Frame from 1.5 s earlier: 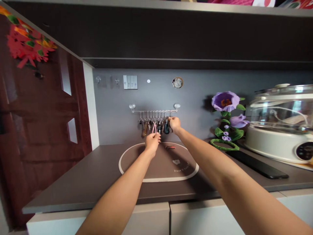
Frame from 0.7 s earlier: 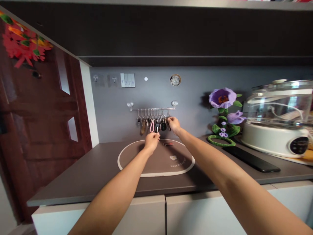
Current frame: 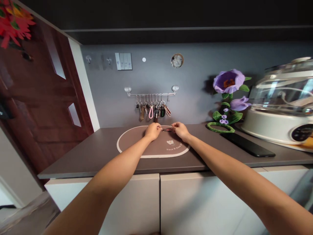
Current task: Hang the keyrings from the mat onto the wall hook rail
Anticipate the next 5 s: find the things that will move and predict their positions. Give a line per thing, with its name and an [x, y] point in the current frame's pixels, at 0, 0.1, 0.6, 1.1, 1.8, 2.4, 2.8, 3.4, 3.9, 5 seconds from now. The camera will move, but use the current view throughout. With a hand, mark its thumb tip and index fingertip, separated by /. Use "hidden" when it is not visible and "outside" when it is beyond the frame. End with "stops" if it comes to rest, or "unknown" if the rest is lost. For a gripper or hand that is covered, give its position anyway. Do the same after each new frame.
small keyring with red tag: [167, 129] [167, 129] [166, 130] [166, 128] [164, 128] [168, 122] [172, 114] [171, 103] [172, 104] [169, 105]
left hand: [161, 128]/[162, 128] [162, 129]/[162, 129] [162, 131]/[162, 132] [162, 127]/[163, 129] [161, 123]/[163, 125] [160, 123]/[160, 126] [159, 125]/[160, 128] [161, 126]/[161, 130] [161, 126]/[162, 130] [150, 133]/[138, 110]
right hand: [172, 127]/[171, 126] [172, 128]/[170, 127] [171, 129]/[169, 128] [168, 127]/[167, 127] [166, 124]/[166, 124] [170, 118]/[170, 119] [172, 109]/[173, 111] [171, 102]/[170, 100] [170, 102]/[170, 101] [162, 129]/[172, 108]

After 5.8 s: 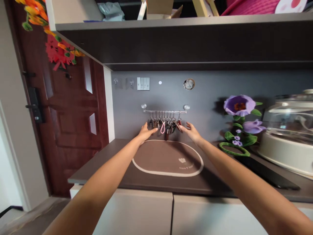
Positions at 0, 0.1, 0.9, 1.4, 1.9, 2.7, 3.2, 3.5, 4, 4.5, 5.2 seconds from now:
keyring with red striped strap: [178, 126] [178, 126] [172, 126] [173, 131] [173, 136] [180, 142] [184, 146] stops
keyring with long brown charm: [155, 125] [155, 125] hidden hidden hidden hidden hidden hidden [139, 150] stops
keyring with pink loop strap: [163, 127] [163, 127] [163, 117] [162, 111] [159, 123] [152, 147] [146, 148] stops
keyring with brown leather strap: [168, 131] [168, 131] [167, 128] [167, 117] [164, 150] [162, 153] [162, 153] [162, 153] [162, 153] hidden hidden
keyring with black car fob: [173, 127] [173, 127] [170, 125] [170, 114] [170, 143] [179, 150] hidden hidden hidden [177, 150] [177, 150]
left hand: [157, 129]/[148, 122] [158, 122]/[153, 120] unknown
right hand: [181, 125]/[185, 122] [180, 121]/[182, 121] [176, 120]/[172, 121] [180, 112]/[175, 111] [171, 133]/[171, 135] [182, 144]/[180, 141] [170, 134]/[172, 151] [176, 139]/[174, 155] [161, 128]/[156, 138] [150, 134]/[151, 134] [153, 142]/[151, 140]

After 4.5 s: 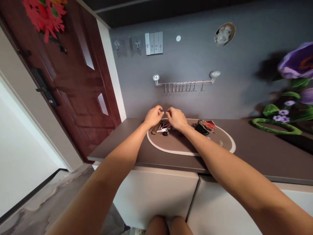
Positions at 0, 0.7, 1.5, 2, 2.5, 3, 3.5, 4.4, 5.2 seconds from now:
keyring with long brown charm: [155, 129] [155, 129] [159, 118] [157, 121] [156, 122] [156, 124] [159, 123] [160, 119] [161, 98]
left hand: [163, 113]/[164, 110] [162, 122]/[163, 123] [159, 114]/[160, 116] [161, 111]/[161, 112] [160, 111]/[160, 113] [161, 115]/[161, 115] [166, 111]/[166, 113] [166, 109]/[165, 109] [153, 106]/[155, 108]
right hand: [167, 113]/[167, 112] [170, 120]/[167, 119] [166, 116]/[165, 112] [163, 116]/[163, 114] [164, 114]/[163, 114] [167, 110]/[165, 112] [168, 108]/[166, 110] [168, 109]/[168, 111] [169, 91]/[169, 91]

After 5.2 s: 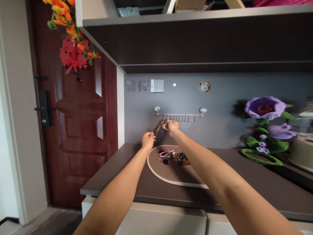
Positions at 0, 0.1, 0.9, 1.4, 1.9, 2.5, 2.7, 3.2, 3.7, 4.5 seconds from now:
keyring with black-headed key: hidden hidden hidden hidden hidden hidden hidden [160, 147] [163, 146] [165, 143]
left hand: [153, 133]/[154, 135] [153, 133]/[155, 135] [153, 134]/[155, 136] [157, 137]/[158, 139] [162, 146]/[163, 144] [160, 153]/[163, 152] [160, 152]/[162, 152] [159, 146]/[160, 149] [160, 140]/[162, 142] [162, 139]/[164, 140]
right hand: [167, 121]/[167, 121] [167, 120]/[166, 120] [165, 124]/[164, 124] [167, 128]/[167, 128] [169, 142]/[168, 140] [169, 148]/[166, 148] [169, 148]/[165, 147] [168, 148]/[165, 147] [166, 146]/[165, 145] [168, 143]/[167, 143]

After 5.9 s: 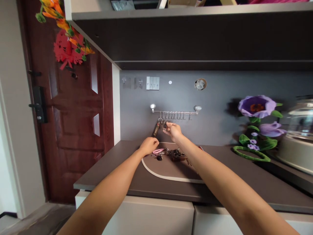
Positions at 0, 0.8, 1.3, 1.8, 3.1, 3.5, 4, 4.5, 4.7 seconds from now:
small keyring with metal keys: hidden hidden hidden hidden [161, 146] [160, 142] [160, 143] [163, 141] [164, 141]
right hand: [167, 123]/[167, 124] [165, 118]/[165, 118] [165, 122]/[164, 121] [166, 127]/[165, 125] [163, 146]/[161, 146] [161, 143]/[161, 142] [161, 141]/[161, 142] [164, 139]/[165, 140] [165, 137]/[166, 138]

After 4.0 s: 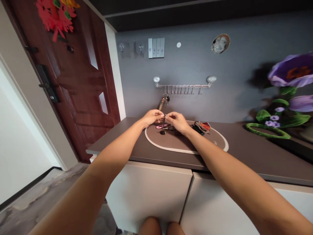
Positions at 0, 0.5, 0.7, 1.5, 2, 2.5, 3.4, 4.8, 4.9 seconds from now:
small keyring with metal keys: [164, 118] [167, 116] [168, 115] [172, 96] [171, 97] stops
keyring with round black fob: [162, 133] [162, 133] [162, 133] [162, 133] [162, 133] [162, 133] [162, 133] [166, 120] [166, 119]
left hand: [165, 115]/[164, 116] [166, 116]/[166, 116] [165, 117]/[166, 118] [165, 119]/[167, 121] [164, 119]/[166, 121] [164, 119]/[165, 122] [164, 130]/[167, 128] [165, 119]/[166, 115] [165, 118]/[166, 114]
right hand: [165, 117]/[166, 118] [169, 114]/[170, 115] [170, 112]/[171, 114] [175, 95]/[174, 93] [174, 96]/[173, 95] [174, 98]/[174, 97] [175, 122]/[173, 120] [170, 118]/[169, 118] [169, 117]/[169, 119]

